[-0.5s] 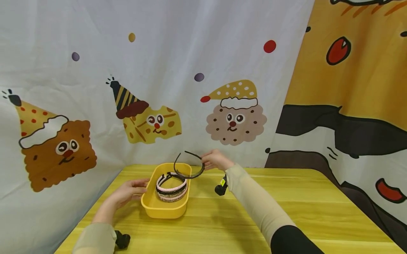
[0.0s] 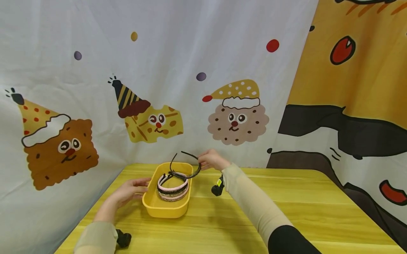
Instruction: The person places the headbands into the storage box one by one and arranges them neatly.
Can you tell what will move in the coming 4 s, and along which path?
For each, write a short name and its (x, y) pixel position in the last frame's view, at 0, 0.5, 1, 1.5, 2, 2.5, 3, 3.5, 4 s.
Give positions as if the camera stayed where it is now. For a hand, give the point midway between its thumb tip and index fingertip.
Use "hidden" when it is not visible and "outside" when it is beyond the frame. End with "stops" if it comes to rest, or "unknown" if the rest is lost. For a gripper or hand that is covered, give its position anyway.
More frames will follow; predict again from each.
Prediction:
black toothed headband: (185, 169) (182, 169) (179, 170) (175, 173) (173, 175) (173, 176) (172, 178) stops
right hand: (198, 160) (195, 160) (191, 163) (188, 166) (185, 169) stops

